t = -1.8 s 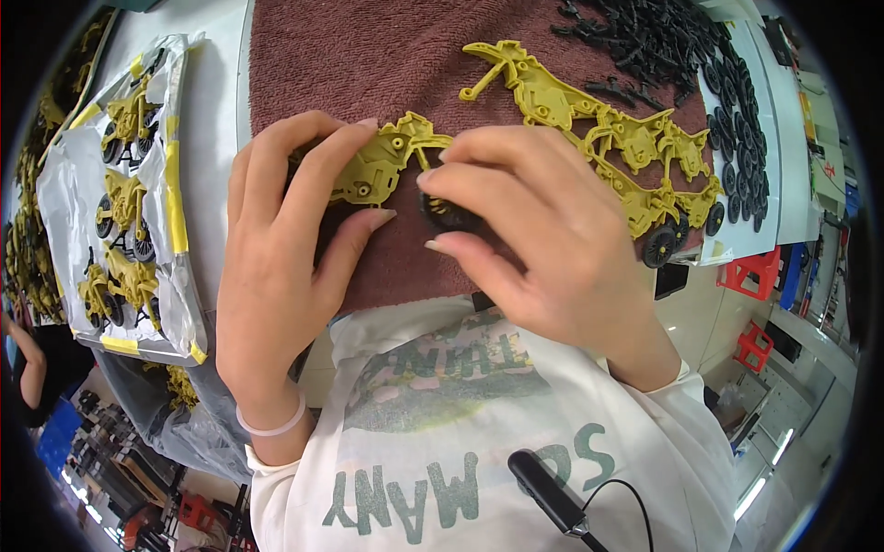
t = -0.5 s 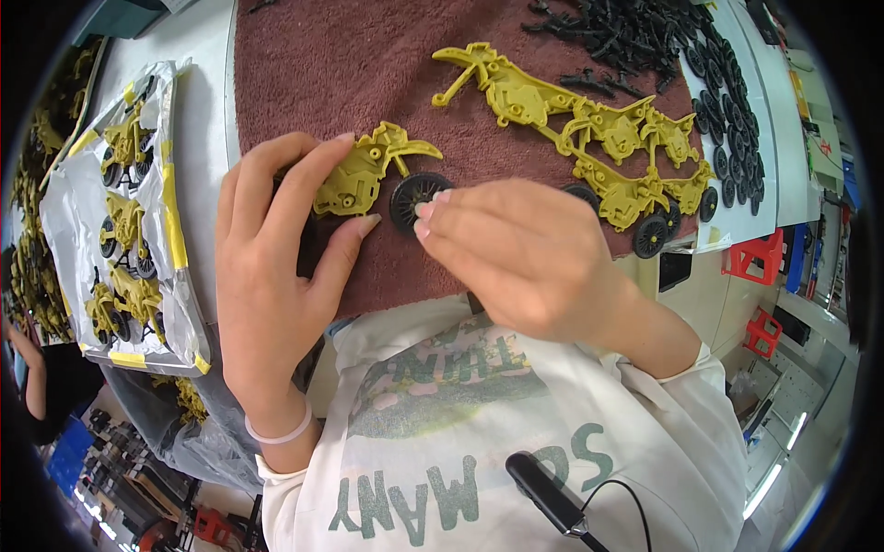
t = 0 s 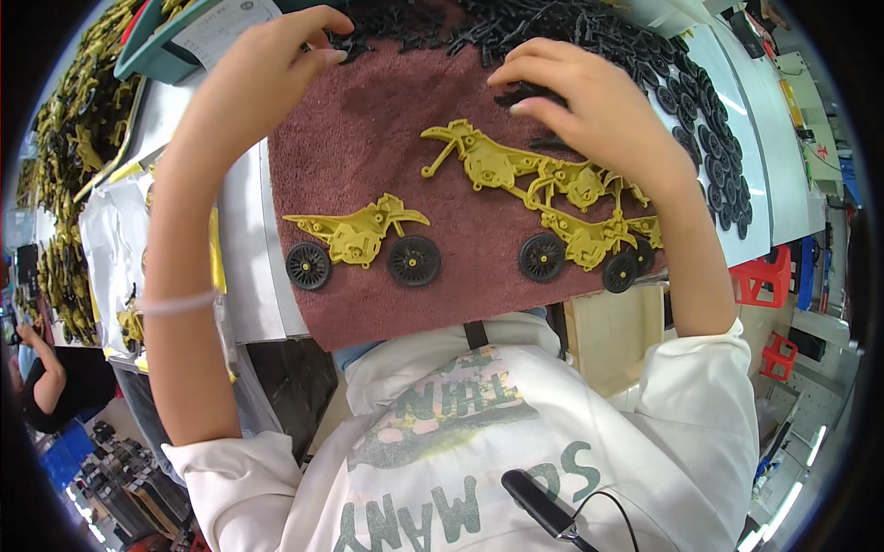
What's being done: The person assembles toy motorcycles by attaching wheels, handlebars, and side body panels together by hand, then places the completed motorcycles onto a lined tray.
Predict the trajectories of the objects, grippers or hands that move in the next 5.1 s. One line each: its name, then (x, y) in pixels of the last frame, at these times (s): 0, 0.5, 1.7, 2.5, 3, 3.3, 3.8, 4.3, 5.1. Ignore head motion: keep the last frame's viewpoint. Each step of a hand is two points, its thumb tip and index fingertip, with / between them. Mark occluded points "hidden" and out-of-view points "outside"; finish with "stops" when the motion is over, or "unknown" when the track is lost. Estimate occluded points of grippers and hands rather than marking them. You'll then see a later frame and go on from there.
yellow motorcycle body half with wheels: (356, 237) (356, 237) (356, 237) (356, 237) (356, 237) (356, 237) (347, 257) (361, 239) (362, 252)
black spoked wheel: (413, 261) (413, 261) (413, 261) (413, 261) (413, 261) (413, 261) (391, 302) (421, 294) (431, 321)
small black kickstand: hidden (360, 45) (345, 364) (352, 317) (354, 301) (355, 292) (358, 277) (346, 287) (328, 301)
black handlebar: hidden (552, 48) hidden (478, 185) (474, 179) (390, 175) (379, 212) (387, 189) (397, 201)
left hand: (332, 56)/(338, 32) (345, 44)/(329, 31) (335, 363)/(343, 356) (359, 324)/(346, 325) (358, 289)/(342, 297) (355, 286)/(342, 290) (351, 290)/(338, 294) (335, 280)/(325, 282) (322, 309)/(312, 310)
right hand: (528, 103)/(516, 84) (559, 62)/(558, 48) (467, 133)/(441, 112) (470, 190)/(429, 149) (469, 199)/(455, 172) (388, 189)/(381, 143) (386, 234)/(390, 202) (486, 154)/(491, 132) (603, 118)/(595, 110)

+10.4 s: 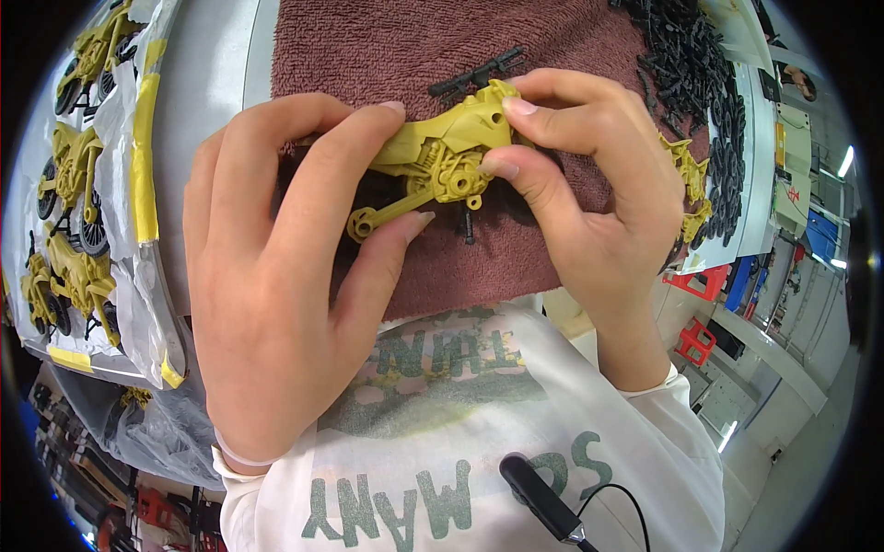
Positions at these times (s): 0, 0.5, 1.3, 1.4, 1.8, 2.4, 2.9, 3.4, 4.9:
yellow motorcycle body half with wheels: (435, 163) (421, 184) (464, 228) (464, 187) (534, 229) (480, 263) (474, 303) hidden hidden
small black kickstand: (468, 226) (465, 250) (456, 307) (438, 286) (421, 285) (400, 296) (359, 338) hidden hidden
black handlebar: (477, 72) (533, 136) (596, 192) (620, 170) hidden hidden hidden hidden hidden
yellow motorcycle side panel: (446, 149) (428, 210) (461, 254) (460, 220) (546, 244) (490, 279) (483, 321) hidden hidden
yellow motorcycle body half with wheels: (693, 221) (693, 221) (693, 221) (693, 221) (693, 221) (693, 221) (693, 221) hidden (661, 225)
left hand: (358, 221)/(380, 124) (410, 252)/(344, 159) (461, 318)/(330, 144) (467, 393)/(316, 110) (454, 305)/(401, 223) (411, 298)/(383, 259) (415, 341)/(356, 222) unknown
right hand: (500, 155)/(524, 118) (483, 250)/(527, 76) (521, 301)/(503, 141) (554, 274)/(510, 95) (513, 310)/(502, 150) (447, 326)/(468, 243) (474, 363)/(497, 240) (556, 323)/(517, 87) (658, 234)/(673, 195)

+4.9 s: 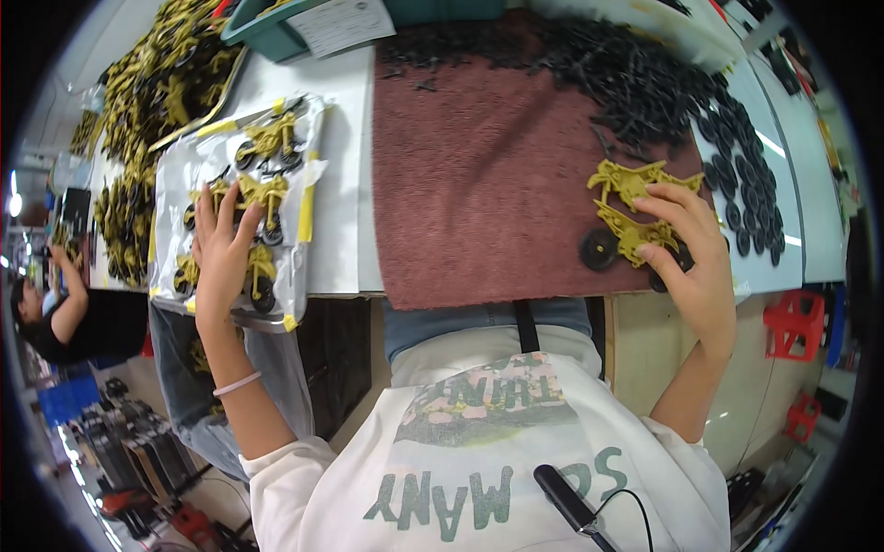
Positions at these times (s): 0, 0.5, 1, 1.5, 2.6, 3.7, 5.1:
yellow motorcycle body half with wheels: (635, 237) (594, 245) (517, 230) (517, 230) (517, 230) (456, 221) (462, 223)
small black kickstand: hidden hidden (408, 102) (421, 187) (433, 274) (461, 251) (460, 258)
black handlebar: hidden hidden hidden (575, 92) (542, 213) hidden (481, 183)
yellow motorcycle side panel: (628, 182) (628, 182) (628, 182) (628, 182) (628, 182) (628, 182) (597, 180)
left hand: (257, 210)/(234, 185) (391, 83)/(385, 68) (411, 98)/(403, 85) (394, 192)/(428, 172) (441, 283)/(424, 292) (457, 259)/(445, 264) (373, 225)/(367, 210)
right hand: (644, 250)/(643, 211) (592, 274)/(594, 247) (620, 154)/(620, 134) (582, 90)/(588, 80) (548, 226)/(530, 184) (491, 200)/(504, 179) (600, 180)/(600, 159)

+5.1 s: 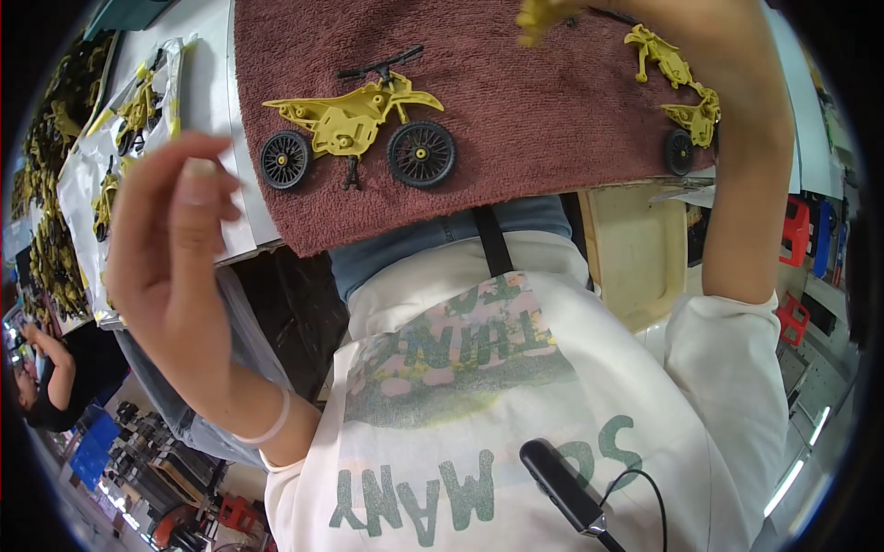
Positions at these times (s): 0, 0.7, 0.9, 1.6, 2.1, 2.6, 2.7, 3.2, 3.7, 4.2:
yellow motorcycle body half with wheels: (344, 124) hidden hidden (330, 146) (318, 139) (310, 142) (307, 139) (317, 151) (316, 130) (350, 99)
small black kickstand: (352, 174) hidden hidden (343, 190) hidden hidden hidden hidden hidden (290, 159)
black handlebar: (381, 63) (381, 63) (381, 63) (402, 74) (403, 85) (425, 106) (424, 102) (445, 130) (464, 68) (472, 109)
yellow motorcycle side panel: (541, 17) (330, 136) (337, 133) (341, 132) (335, 155) (322, 160) (319, 158) (323, 168) (334, 151) (366, 103)
left hand: (212, 171)/(211, 152) (288, 174)/(295, 112) (294, 172)/(307, 107) (304, 174)/(302, 111) (319, 198)/(278, 131) (299, 174)/(290, 138) (300, 172)/(289, 138) (286, 189)/(297, 150) (242, 174)/(281, 109) (331, 213)/(282, 129)
right hand: (546, 14)/outside (369, 126)/(339, 89) (374, 124)/(350, 79) (390, 150)/(392, 46) (358, 164)/(363, 87) (370, 150)/(362, 78) (365, 145)/(361, 74) (364, 185)/(371, 91) (383, 131)/(372, 59) (386, 154)/(378, 65)

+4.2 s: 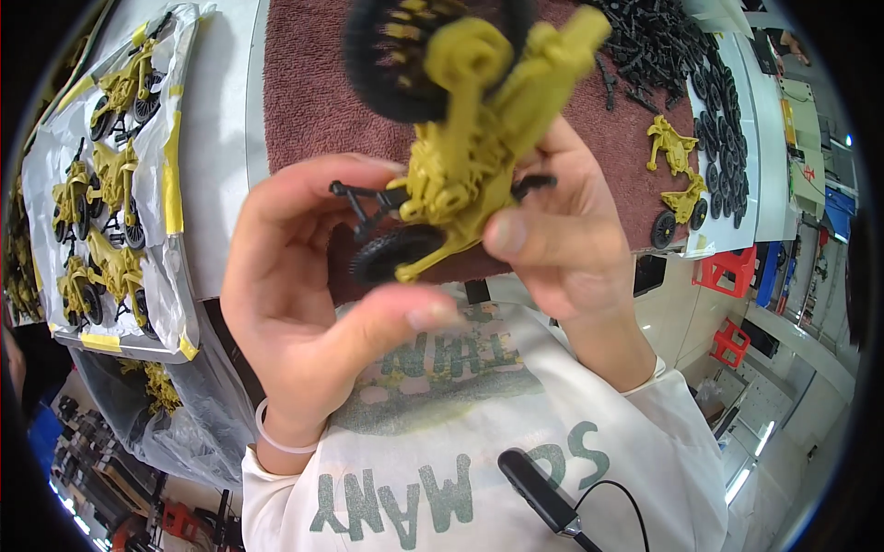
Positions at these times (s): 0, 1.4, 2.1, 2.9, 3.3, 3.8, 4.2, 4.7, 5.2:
yellow motorcycle body half with wheels: (463, 166) hidden hidden hidden hidden hidden hidden (64, 124) (64, 124)
yellow motorcycle side panel: (472, 172) hidden hidden hidden hidden hidden hidden (64, 124) (64, 124)
yellow motorcycle body half with wheels: (682, 203) (682, 203) (682, 203) (666, 212) (560, 149) (552, 147) (552, 147) (495, 174) (465, 194)
small black kickstand: hidden hidden hidden hidden hidden hidden outside (382, 179) (383, 268)
black handlebar: hidden hidden hidden (595, 79) (595, 79) (585, 64) (621, 83) hidden hidden
right hand: (484, 233)/(474, 123) (434, 236)/(460, 66) (494, 230)/(486, 178) (649, 235)/(664, 204) (523, 201)/(551, 144) (585, 100)/(600, 90) (624, 98)/(637, 84) (548, 168)/(543, 138) (517, 202)/(515, 183)

